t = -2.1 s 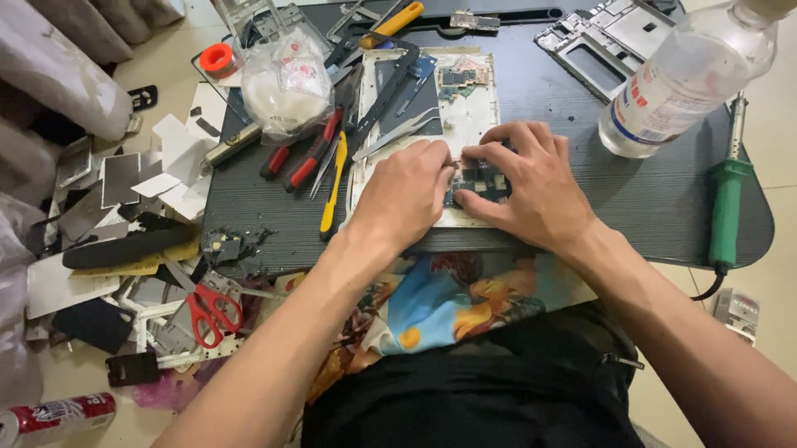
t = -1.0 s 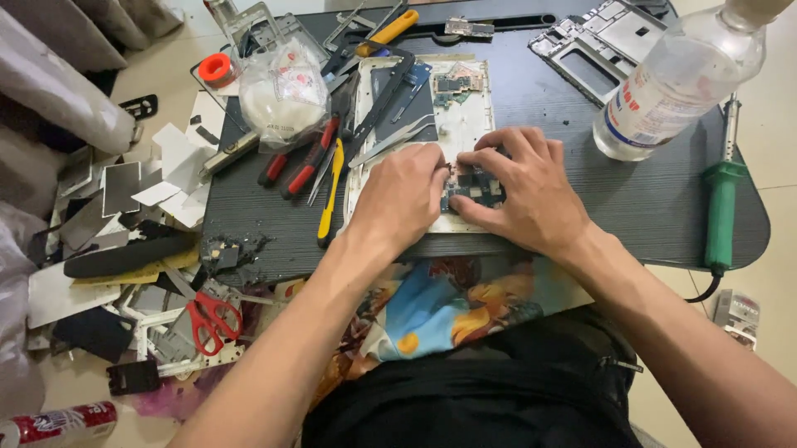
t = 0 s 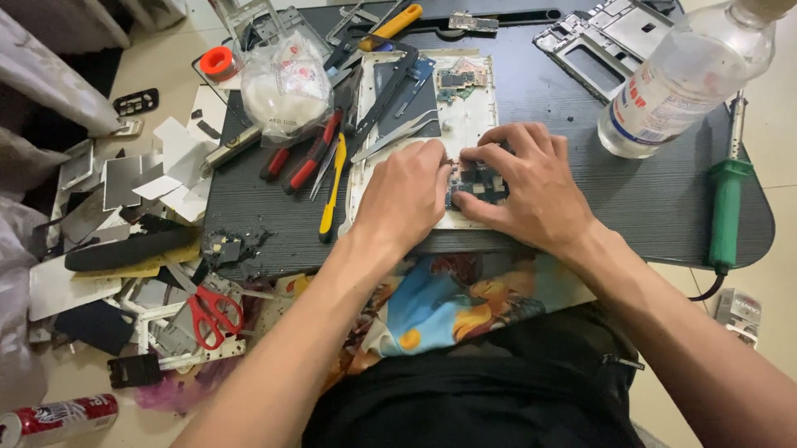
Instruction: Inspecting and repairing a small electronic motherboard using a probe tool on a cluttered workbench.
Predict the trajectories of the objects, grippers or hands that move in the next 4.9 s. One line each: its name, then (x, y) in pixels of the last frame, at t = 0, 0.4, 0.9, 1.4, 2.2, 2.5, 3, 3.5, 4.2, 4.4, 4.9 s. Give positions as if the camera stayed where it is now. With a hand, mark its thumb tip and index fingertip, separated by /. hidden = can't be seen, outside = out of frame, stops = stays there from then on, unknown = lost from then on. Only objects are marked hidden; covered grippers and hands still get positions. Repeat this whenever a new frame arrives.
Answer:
small thin metal probe: (448, 163) (426, 159) (436, 169) (449, 169) stops
right hand: (458, 199)/(466, 160) (474, 182)/(474, 148) (473, 190)/(473, 152) (471, 190)/(472, 153) stops

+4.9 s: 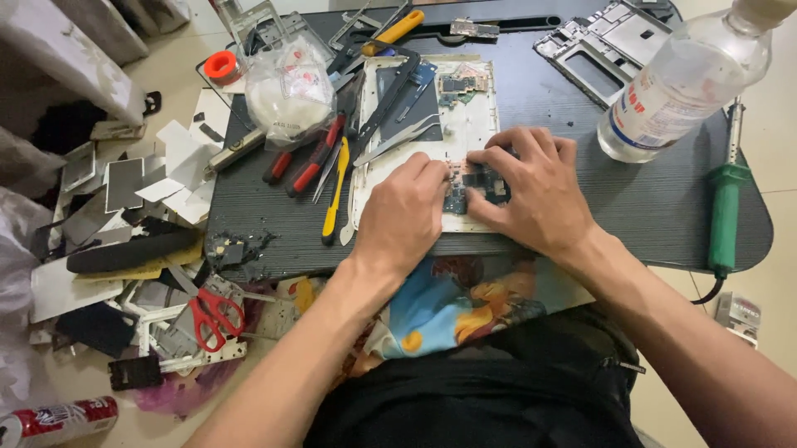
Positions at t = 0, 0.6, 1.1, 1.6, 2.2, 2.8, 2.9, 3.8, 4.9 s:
left hand: (444, 180)/(447, 177) (447, 178)/(446, 179) (442, 182)/(441, 192) stops

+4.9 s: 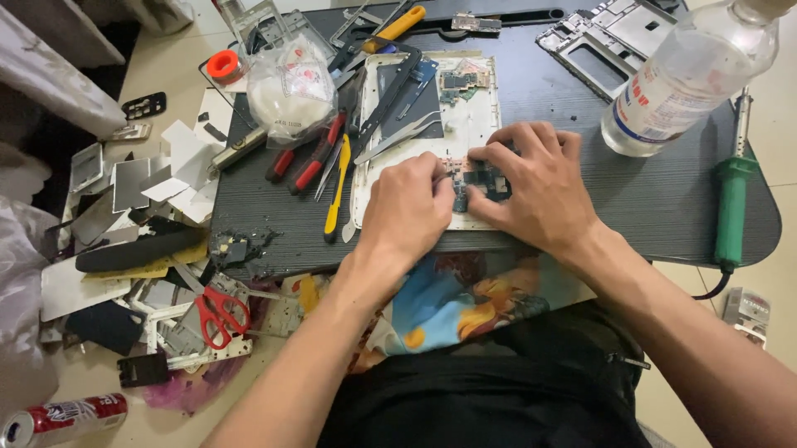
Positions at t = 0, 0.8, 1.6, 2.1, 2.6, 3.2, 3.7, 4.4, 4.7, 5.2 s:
small thin metal probe: (443, 175) (428, 165) (446, 169) (446, 171) (448, 170) (444, 167) (444, 169) hidden hidden hidden
left hand: (443, 179)/(443, 185) (434, 164)/(441, 158) (446, 171)/(443, 180) (446, 175)/(440, 182) (446, 176)/(442, 182) (447, 172)/(441, 181) (446, 178)/(440, 186) stops

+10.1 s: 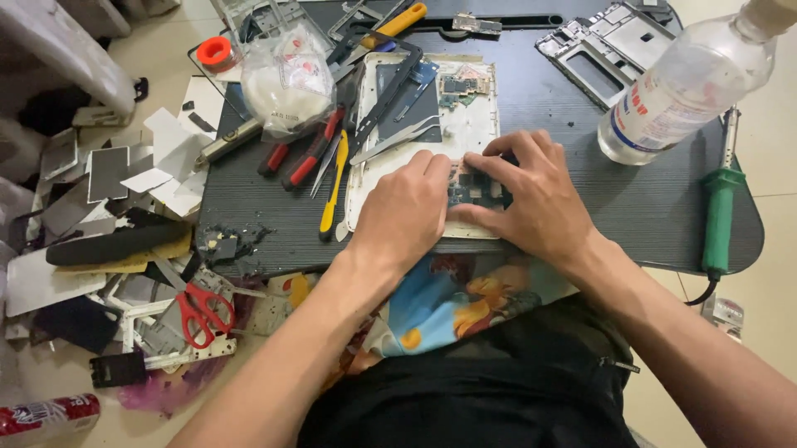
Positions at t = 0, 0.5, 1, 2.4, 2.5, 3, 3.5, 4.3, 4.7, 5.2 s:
silver curved tweezers: (394, 139) (394, 139) (394, 139) (394, 139) (394, 139) (410, 131) (414, 181) (416, 197) (427, 198) (428, 198)
left hand: (440, 178)/(444, 173) (436, 177)/(444, 171) (435, 177)/(443, 177) (439, 179)/(433, 176) (425, 175)/(415, 168) (407, 138)/(396, 126) (434, 178)/(430, 170) (429, 200)/(436, 191) (426, 208)/(437, 200) (425, 206)/(442, 196)
right hand: (452, 211)/(470, 160) (455, 210)/(469, 159) (453, 211)/(469, 160) (456, 200)/(478, 151) (463, 188)/(487, 142) (458, 190)/(485, 142) (454, 212)/(465, 160) stops

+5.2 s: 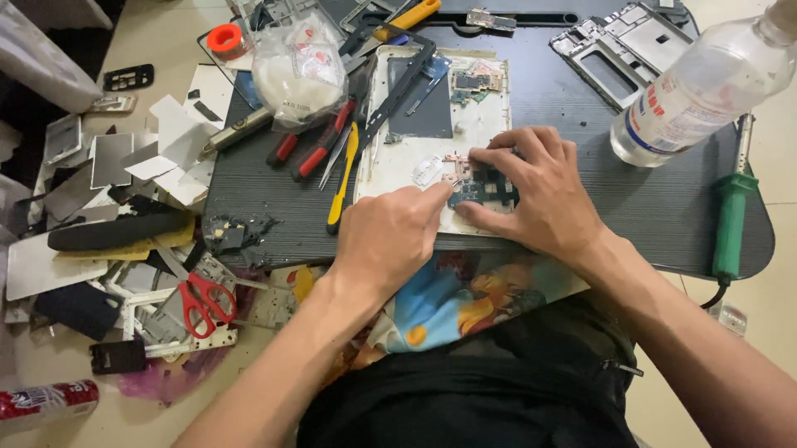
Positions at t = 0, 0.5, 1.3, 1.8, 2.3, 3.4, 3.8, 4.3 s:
silver curved tweezers: (438, 193) hidden hidden (449, 179) (421, 154) (413, 167) (421, 174) (436, 195)
left hand: (435, 201)/(452, 191) (434, 203)/(452, 192) (436, 202)/(452, 197) (465, 184)/(455, 176) (470, 160)/(467, 154) (458, 167)/(446, 168) (464, 172)/(455, 175) (461, 186)/(463, 194)
right hand: (465, 211)/(474, 159) (463, 213)/(475, 158) (463, 211)/(475, 158) (479, 178)/(472, 155) (481, 179)/(476, 161) (463, 203)/(474, 153) stops

